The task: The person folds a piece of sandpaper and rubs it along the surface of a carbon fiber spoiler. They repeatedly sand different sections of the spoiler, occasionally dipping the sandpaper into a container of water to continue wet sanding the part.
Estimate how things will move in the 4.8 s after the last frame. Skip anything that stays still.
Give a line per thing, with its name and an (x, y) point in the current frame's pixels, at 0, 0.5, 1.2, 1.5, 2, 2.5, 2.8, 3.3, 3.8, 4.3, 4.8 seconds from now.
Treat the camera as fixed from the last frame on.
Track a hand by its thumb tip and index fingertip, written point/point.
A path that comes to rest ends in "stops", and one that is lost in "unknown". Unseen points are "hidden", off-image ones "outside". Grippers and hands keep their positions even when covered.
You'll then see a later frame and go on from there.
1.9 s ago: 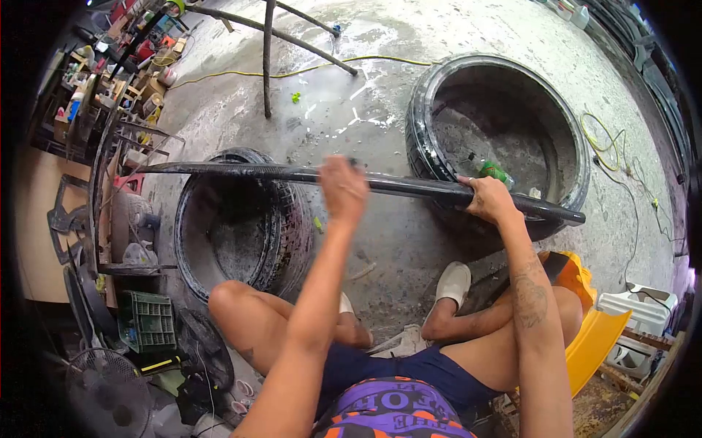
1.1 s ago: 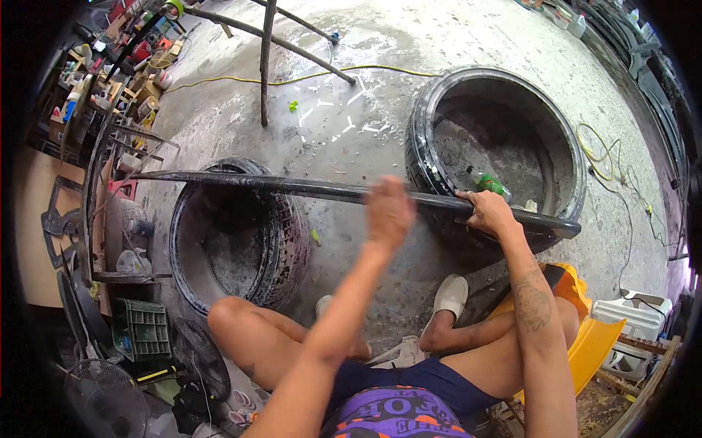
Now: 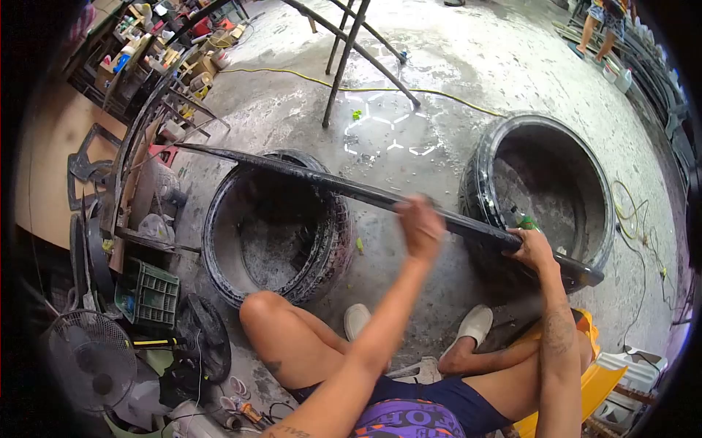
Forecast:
long black carbon fiber spoiler: (386, 200) (383, 200) (395, 207) (381, 213) (394, 220) (388, 217) (376, 212) (396, 223) (395, 222) (392, 223) (401, 228)
dark sandpaper wrapped around a sanding block: (423, 204) (440, 213) (356, 186) (407, 222) (368, 208) (339, 198) (402, 220) (368, 211) (362, 204) (355, 203) (373, 210)
left hand: (431, 207)/(420, 201) (451, 217)/(445, 209) (366, 186)/(354, 186) (420, 233)/(413, 221) (379, 210)/(368, 207) (348, 198)/(336, 197) (413, 227)/(405, 218) (382, 214)/(374, 209) (369, 205)/(361, 205) (360, 205)/(352, 203) (388, 214)/(377, 208)
right hand: (507, 254)/(509, 230) (506, 255)/(508, 231) (513, 262)/(513, 237) (513, 271)/(513, 243) (513, 272)/(513, 241) (513, 274)/(513, 240) (513, 273)/(514, 240) (511, 275)/(512, 241) (509, 278)/(511, 243) stops

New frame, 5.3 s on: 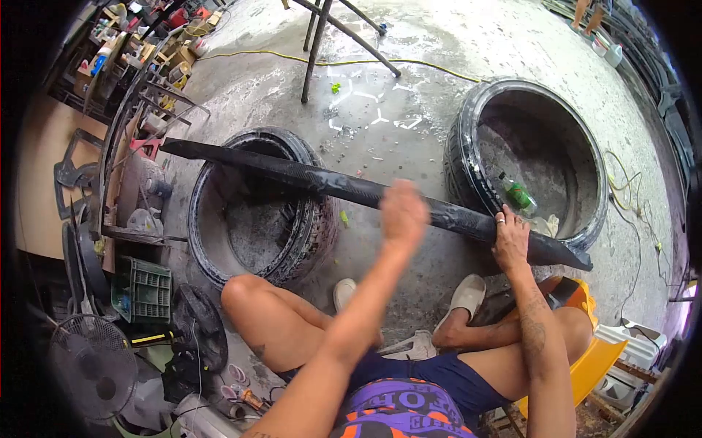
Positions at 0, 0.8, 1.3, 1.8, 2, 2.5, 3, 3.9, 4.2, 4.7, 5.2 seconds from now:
long black carbon fiber spoiler: (375, 195) (374, 194) (371, 193) (353, 188) (390, 199) (376, 195) (372, 179) (380, 178) stops
dark sandpaper wrapped around a sanding block: (407, 192) (328, 170) (327, 171) (367, 178) (348, 175) (331, 173) (387, 234) (366, 250) (384, 257) (518, 249) (508, 194)
left hand: (415, 197)/(407, 189) (343, 172)/(335, 167) (338, 171)/(329, 168) (374, 178)/(369, 175) (360, 178)/(354, 173) (339, 174)/(333, 171) (398, 233)/(385, 234) (353, 236)/(369, 240) (377, 241)/(389, 250) (521, 233)/(520, 250) (501, 174)/(512, 184)
right hand: (497, 243)/(499, 215) (498, 245)/(499, 215) (500, 245)/(500, 216) (501, 245)/(501, 216) (502, 246)/(502, 217) (498, 247)/(499, 217) (512, 237)/(511, 210) (568, 326)/(569, 323) (535, 335)/(533, 333) (578, 312)/(574, 307) (518, 194)/(521, 197)

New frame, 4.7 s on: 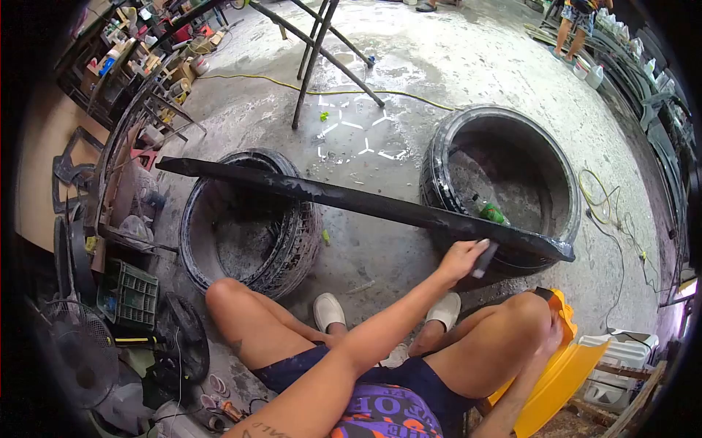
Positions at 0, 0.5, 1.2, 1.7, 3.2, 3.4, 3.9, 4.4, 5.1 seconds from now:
long black carbon fiber spoiler: (367, 204) (367, 204) (353, 199) (367, 213) (343, 215) (356, 228) (363, 244) (351, 235) (344, 224)
dark sandpaper wrapped around a sanding block: (484, 257) (469, 205) (338, 230) (342, 193) (297, 219) (305, 203) (339, 223) (382, 230) (380, 205)
left hand: (486, 242)/(486, 258) (462, 187)/(473, 196) (342, 216)/(346, 217) (347, 195)/(342, 183) (306, 208)/(295, 215) (318, 194)/(303, 199) (347, 216)/(337, 224) (386, 220)/(376, 225) (379, 196)/(371, 199)
right hand: (555, 320)/(550, 315) (476, 203)/(482, 207) (386, 232)/(396, 199) (408, 226)/(406, 203) (424, 242)/(425, 222) (423, 248)/(423, 223) (423, 256)/(420, 228) (425, 251)/(422, 227) (413, 239)/(419, 219)

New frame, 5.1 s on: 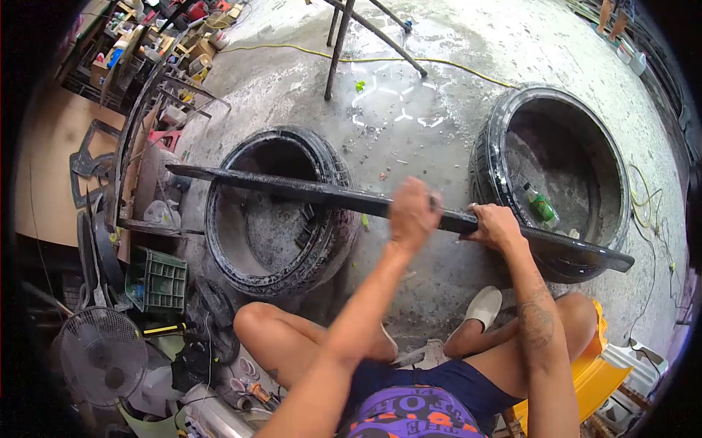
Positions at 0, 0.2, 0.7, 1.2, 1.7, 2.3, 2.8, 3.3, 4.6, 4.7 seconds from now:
long black carbon fiber spoiler: (384, 206) (400, 209) (435, 215) (394, 205) (425, 211) (420, 213) (418, 213) (434, 220) (400, 210) (414, 215)
dark sandpaper wrapped around a sanding block: (432, 203) (354, 181) (422, 193) (437, 198) (324, 181) (353, 195) (375, 187) (422, 202) (326, 183) (388, 198)
left hand: (432, 192)/(422, 194) (360, 173)/(351, 182) (429, 185)/(416, 192) (447, 192)/(432, 197) (336, 169)/(318, 176) (367, 188)/(351, 188) (383, 178)/(375, 186) (437, 198)/(430, 204) (345, 176)/(344, 186) (398, 194)/(395, 202)
right hand: (465, 239)/(473, 216) (464, 238)/(473, 216) (497, 240)/(495, 214) (493, 241)/(495, 217) (555, 251)/(555, 211) (536, 273)/(545, 239) (528, 272)/(545, 241) stops

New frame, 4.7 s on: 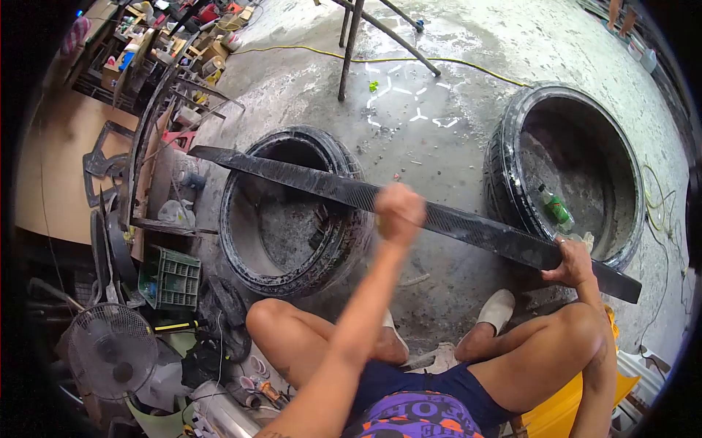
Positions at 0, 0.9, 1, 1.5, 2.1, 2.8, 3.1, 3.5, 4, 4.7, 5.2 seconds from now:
long black carbon fiber spoiler: (428, 217) (399, 204) (413, 208) (427, 204) stops
dark sandpaper wrapped around a sanding block: (400, 199) (426, 205) (364, 189) (383, 288) (416, 315) (416, 294) (417, 284) (405, 295) (403, 295) (408, 295) (410, 294)
left hand: (411, 195)/(408, 204) (444, 208)/(436, 211) (374, 182)/(372, 188) (366, 256)/(381, 267) (395, 300)/(419, 300) (406, 288)/(406, 265) (398, 291)/(392, 263) (381, 285)/(401, 263) (374, 277)/(399, 260) (378, 274)/(404, 262) (386, 271)/(413, 262)
right hand: (543, 275)/(555, 243) (544, 272)/(555, 243) (545, 273)/(557, 246) (576, 241)/(583, 207) (422, 313)/(436, 295) (428, 304)/(437, 291) (432, 298)/(440, 287) (425, 309)/(432, 283) (421, 304)/(422, 274) (424, 297)/(413, 271) (428, 293)/(419, 272)

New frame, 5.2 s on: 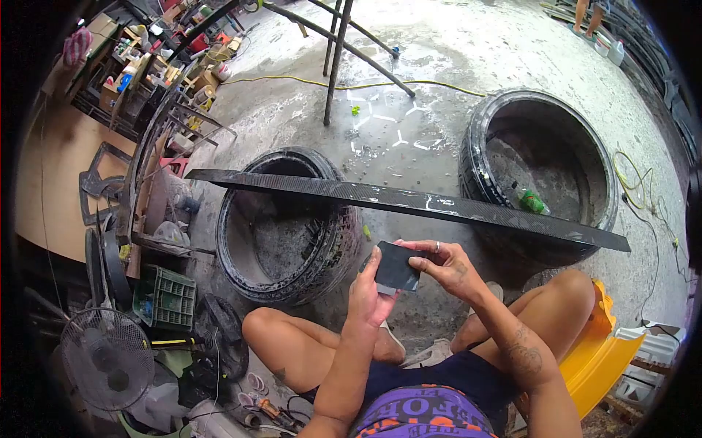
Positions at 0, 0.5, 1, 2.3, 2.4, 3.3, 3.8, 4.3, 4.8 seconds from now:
long black carbon fiber spoiler: (407, 201) (407, 201) (407, 201) (415, 209) (417, 209) (392, 212) (425, 217) (415, 215) (396, 213)
dark sandpaper wrapped around a sanding block: (397, 268) (387, 263) (406, 259) (366, 179) (366, 179) (418, 194) (407, 193) (371, 191) (322, 185)
left hand: (373, 249)/(396, 243) (385, 255)/(382, 235) (398, 248)/(405, 252) (382, 176)/(370, 179) (381, 174)/(369, 179) (435, 192)/(429, 198) (423, 193)/(417, 198) (384, 185)/(381, 194) (331, 178)/(332, 187)
right hand: (412, 262)/(402, 247) (399, 282)/(400, 254) (405, 283)/(416, 247) (518, 239)/(523, 211) stops

